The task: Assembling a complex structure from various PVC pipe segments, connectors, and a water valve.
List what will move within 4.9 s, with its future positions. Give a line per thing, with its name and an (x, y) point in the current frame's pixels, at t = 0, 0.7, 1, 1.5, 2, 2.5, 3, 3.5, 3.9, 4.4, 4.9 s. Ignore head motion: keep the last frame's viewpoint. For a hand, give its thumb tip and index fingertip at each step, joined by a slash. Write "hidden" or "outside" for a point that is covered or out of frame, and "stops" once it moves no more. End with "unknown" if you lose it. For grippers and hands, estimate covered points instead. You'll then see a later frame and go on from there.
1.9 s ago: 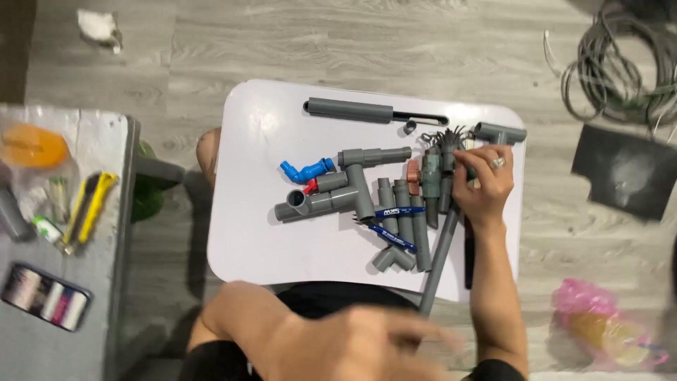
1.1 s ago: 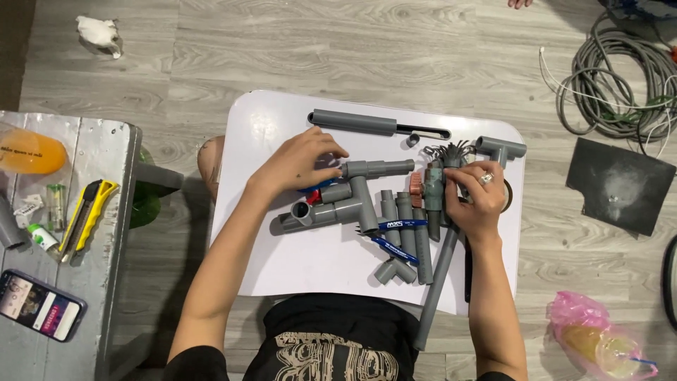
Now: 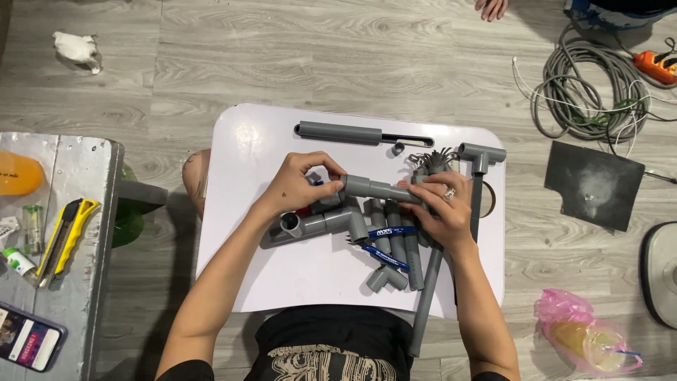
stepped gray PVC pipe: (381, 190) (383, 192) (383, 190) (398, 181) (404, 175) (447, 180) (452, 191) (442, 196) (446, 195) (415, 188) (415, 192)
gray PVC double-tee assembly: (326, 222) (326, 222) (326, 222) (326, 222) (326, 222) (326, 222) (327, 226) (324, 226) (322, 219) (328, 203) (326, 206)
left hand: (341, 186)/(344, 177) (348, 192)/(348, 181) (348, 187)/(349, 176) (295, 130)/(303, 143) (289, 140)/(292, 121) (306, 166)/(322, 164) (340, 226)/(347, 182) (339, 240)/(349, 195) (336, 222)/(343, 178) (337, 189)/(330, 156) (341, 188)/(329, 160)
right hand: (403, 200)/(410, 186) (409, 199)/(415, 190) (409, 199)/(413, 192) (416, 194)/(425, 186) (420, 188)/(431, 180) (499, 184)/(483, 177) (510, 174)/(486, 174) (494, 174)/(475, 178) (501, 177)/(478, 178) (454, 201)/(451, 187) (442, 197)/(446, 188)

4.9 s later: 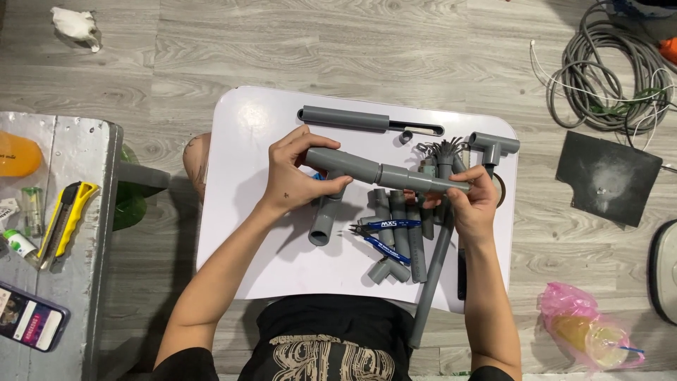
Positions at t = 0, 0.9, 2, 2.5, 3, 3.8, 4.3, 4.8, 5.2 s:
stepped gray PVC pipe: (423, 182) (405, 196) (319, 72) (336, 86) (333, 103) (337, 108) (340, 117) (347, 109) (343, 104)
gray PVC double-tee assembly: (332, 195) (333, 232) (337, 182) (360, 187) (371, 195) (389, 201) (389, 202) (389, 198) (387, 195)
left hand: (348, 177)/(337, 147) (341, 214)/(362, 188) (302, 123)/(322, 138) (321, 145)/(339, 148) (340, 155)/(349, 164) (351, 167)/(362, 175) (353, 173)/(353, 180) (352, 168)/(356, 176) (350, 164)/(355, 164)
right hand: (451, 188)/(455, 179) (429, 194)/(429, 183) (445, 188)/(441, 177) (415, 214)/(427, 184) (414, 209)/(427, 185) (453, 204)/(452, 175) (451, 201)/(452, 173) (447, 196)/(447, 167) (440, 195)/(445, 166)

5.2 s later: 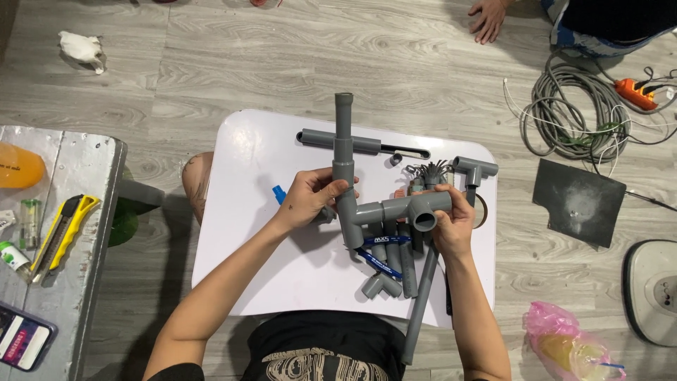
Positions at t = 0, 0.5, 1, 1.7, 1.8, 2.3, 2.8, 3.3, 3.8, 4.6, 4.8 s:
stepped gray PVC pipe: (343, 128) (343, 129) (340, 126) (335, 117) (330, 116) (272, 90) (242, 75) (255, 81) (248, 84) (270, 104) (275, 107)
gray PVC double-tee assembly: (383, 211) (383, 210) (381, 206) (367, 205) (362, 203) (317, 172) (274, 154) (276, 155) (258, 164) (245, 194) (245, 191)
left hand: (349, 181)/(354, 182) (351, 182)/(354, 185) (350, 177)/(355, 183) (324, 168)/(349, 149) (318, 166)/(341, 150) (264, 127)/(295, 123) (237, 105)/(256, 110) (250, 106)/(263, 112) (236, 113)/(243, 112) (250, 128)/(262, 137) (253, 129)/(263, 137)
right hand: (432, 213)/(435, 187) (432, 210)/(437, 185) (430, 211)/(436, 184) (409, 219)/(420, 195) (405, 223)/(416, 194) (423, 221)/(421, 208) (433, 207)/(434, 202) (437, 255)/(423, 233) (487, 206)/(488, 202) (329, 227)/(317, 203) (322, 221)/(311, 196)

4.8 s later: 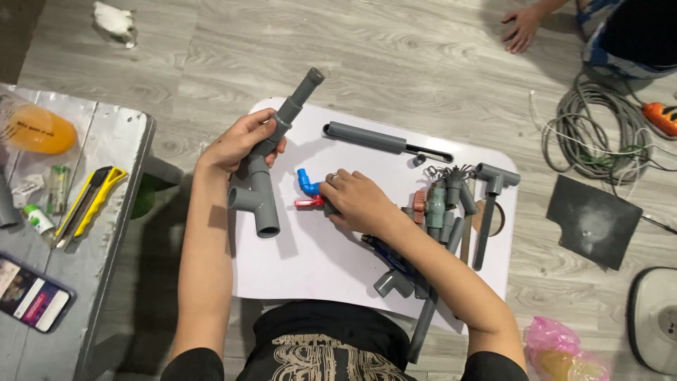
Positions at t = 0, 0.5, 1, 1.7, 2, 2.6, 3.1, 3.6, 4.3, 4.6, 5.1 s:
stepped gray PVC pipe: (298, 98) (307, 100) (363, 157) (403, 177) (398, 184) (392, 187) (415, 176) stops
gray PVC double-tee assembly: (260, 180) (261, 179) (290, 201) (322, 216) (317, 218) (316, 217) (327, 225) stops
blue water valve with red handle: (312, 190) (332, 189) (502, 200) (532, 207) (514, 211) (438, 210) (417, 181) (462, 151) (429, 152) (414, 150) (401, 145)
short gray PVC threaded adapter: (331, 207) (409, 218) (489, 229) (491, 238) (475, 238) (440, 231) (409, 225) (441, 217) (446, 201) (431, 199) (419, 205)
left hand: (274, 119)/(282, 127) (278, 120)/(287, 132) (331, 178)/(324, 175) (358, 198)/(350, 183) (356, 200)/(349, 186) (355, 201)/(359, 179) (373, 225)/(377, 204) (377, 192)/(381, 182) (368, 190)/(382, 160) (385, 204)/(383, 167) (386, 207)/(388, 159)
right hand: (333, 216)/(325, 190) (342, 216)/(333, 186) (478, 227)/(486, 201) (466, 231)/(477, 217) (452, 232)/(458, 217) (410, 244)/(410, 212) (390, 229)/(380, 211) (418, 214)/(438, 199) (428, 209)/(449, 197) (416, 212)/(441, 203) (401, 217)/(418, 205)

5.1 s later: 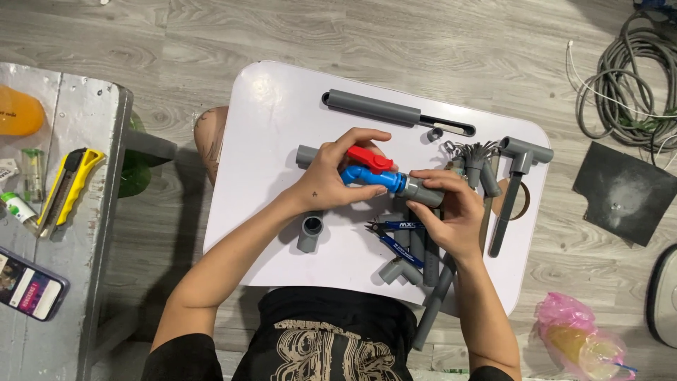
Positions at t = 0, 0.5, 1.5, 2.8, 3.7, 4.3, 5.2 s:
short gray PVC threaded adapter: (423, 193) (416, 197) (409, 188) (410, 191) (415, 194) stops
left hand: (386, 190)/(389, 135) (387, 198)/(383, 134) (384, 195)/(378, 125) (386, 198)/(381, 136) (390, 199)/(377, 155) (385, 203)/(369, 169) (389, 197)/(379, 133)
right hand: (404, 200)/(424, 187) (394, 213)/(416, 176) (413, 196)/(460, 156) (399, 198)/(414, 179) (401, 200)/(409, 177) (414, 194)/(402, 197) (403, 197)/(411, 177)

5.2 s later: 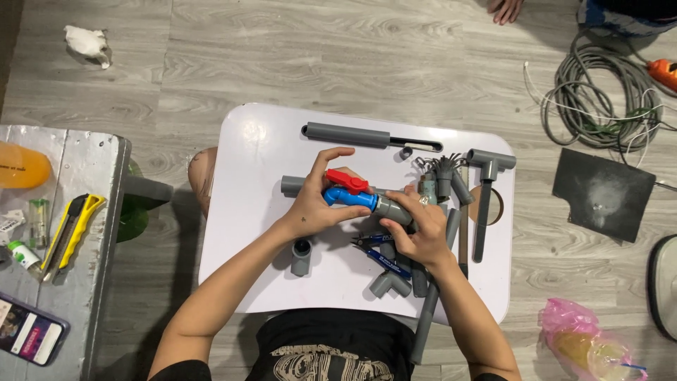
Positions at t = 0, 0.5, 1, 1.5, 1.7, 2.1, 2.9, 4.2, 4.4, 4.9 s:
blue water valve with red handle: (350, 193) (353, 192) (350, 199) (342, 216) (342, 222) (342, 237) (346, 219) (350, 199) stops
short gray PVC threaded adapter: (394, 211) (395, 209) (395, 216) (393, 227) (393, 231) (393, 241) (395, 233) (393, 218) stops
left hand: (369, 213)/(353, 156) (350, 183)/(359, 176) (345, 191)/(358, 188) (339, 213)/(356, 207) (336, 218)/(356, 212) (331, 229)/(357, 228) (339, 181)/(358, 208) (362, 207)/(359, 181) (363, 203)/(350, 178) (348, 182)/(347, 174)
right hand: (382, 213)/(387, 194) (383, 214)/(388, 195) (381, 221)/(385, 202) (381, 236)/(382, 215) (381, 243)/(381, 220) (384, 255)/(378, 231) (382, 242)/(381, 223) (375, 223)/(378, 202) stops

